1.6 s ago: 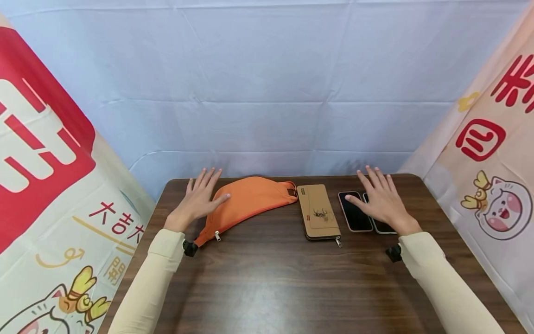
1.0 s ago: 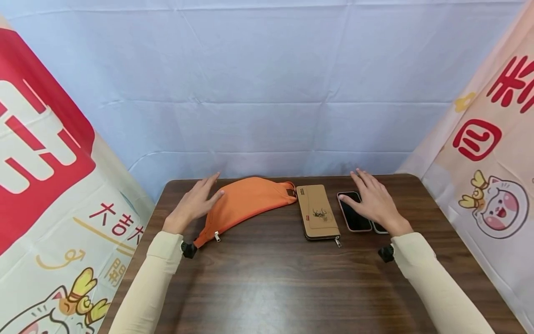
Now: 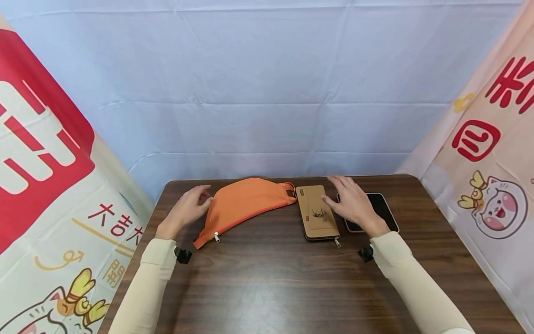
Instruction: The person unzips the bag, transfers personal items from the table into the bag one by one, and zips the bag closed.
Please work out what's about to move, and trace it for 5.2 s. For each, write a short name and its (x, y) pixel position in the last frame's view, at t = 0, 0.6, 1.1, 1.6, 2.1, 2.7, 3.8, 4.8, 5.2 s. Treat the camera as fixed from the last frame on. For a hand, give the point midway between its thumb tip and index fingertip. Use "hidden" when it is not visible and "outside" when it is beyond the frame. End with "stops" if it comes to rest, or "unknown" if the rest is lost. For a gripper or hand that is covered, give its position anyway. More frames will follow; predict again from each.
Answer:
left hand: (219, 192) (217, 196) (216, 197) (216, 198) (217, 199) (218, 201) (218, 205) (215, 211) (215, 213)
right hand: (331, 188) (317, 189) (308, 192) (299, 193) (290, 195) (282, 197) (262, 206) (248, 216) (244, 218)

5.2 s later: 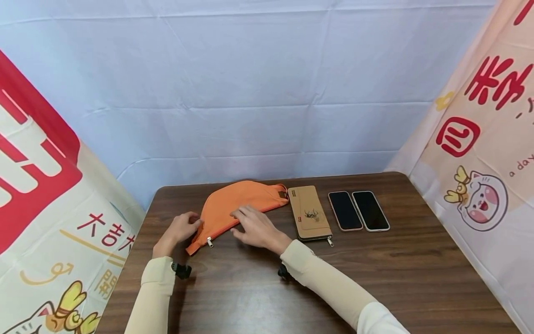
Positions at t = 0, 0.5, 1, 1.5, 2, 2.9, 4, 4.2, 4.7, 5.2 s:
left hand: (207, 219) (208, 220) (210, 223) (211, 224) (210, 223) (210, 223) (211, 224) (210, 224) (210, 226) (210, 234)
right hand: (237, 222) (230, 225) (226, 230) (222, 237) (220, 242) (220, 243) (217, 242) stops

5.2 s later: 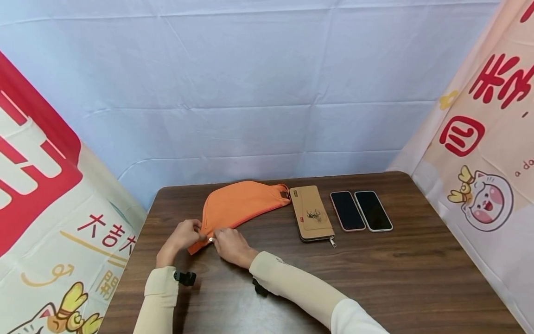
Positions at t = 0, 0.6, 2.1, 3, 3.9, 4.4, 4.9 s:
right hand: (220, 239) (221, 239) (227, 237) (228, 236) (235, 231) stops

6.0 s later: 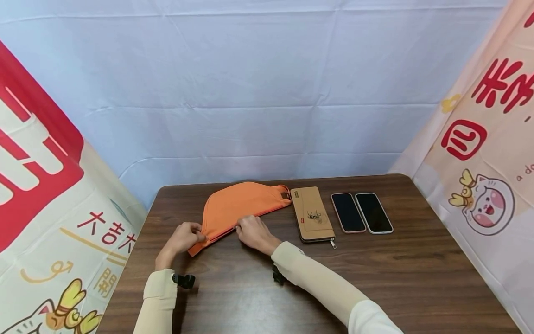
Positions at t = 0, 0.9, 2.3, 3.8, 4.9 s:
right hand: (242, 227) (245, 226) (254, 223) (264, 219) (271, 218)

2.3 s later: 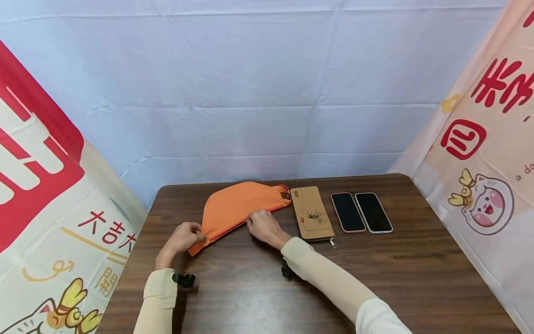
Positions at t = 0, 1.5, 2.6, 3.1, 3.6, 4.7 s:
right hand: (254, 223) (264, 219) (271, 217) (272, 216) (274, 215) (281, 215)

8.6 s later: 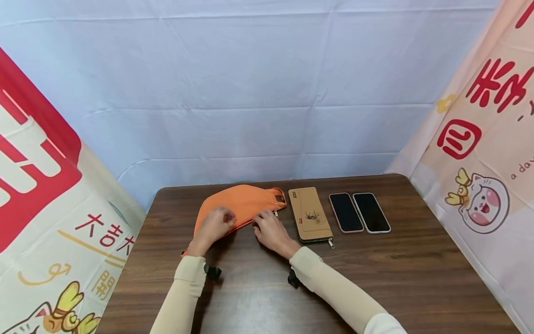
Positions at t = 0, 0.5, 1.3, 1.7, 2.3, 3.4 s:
left hand: (242, 220) (246, 222) (246, 222) (245, 221) (245, 222) (241, 209)

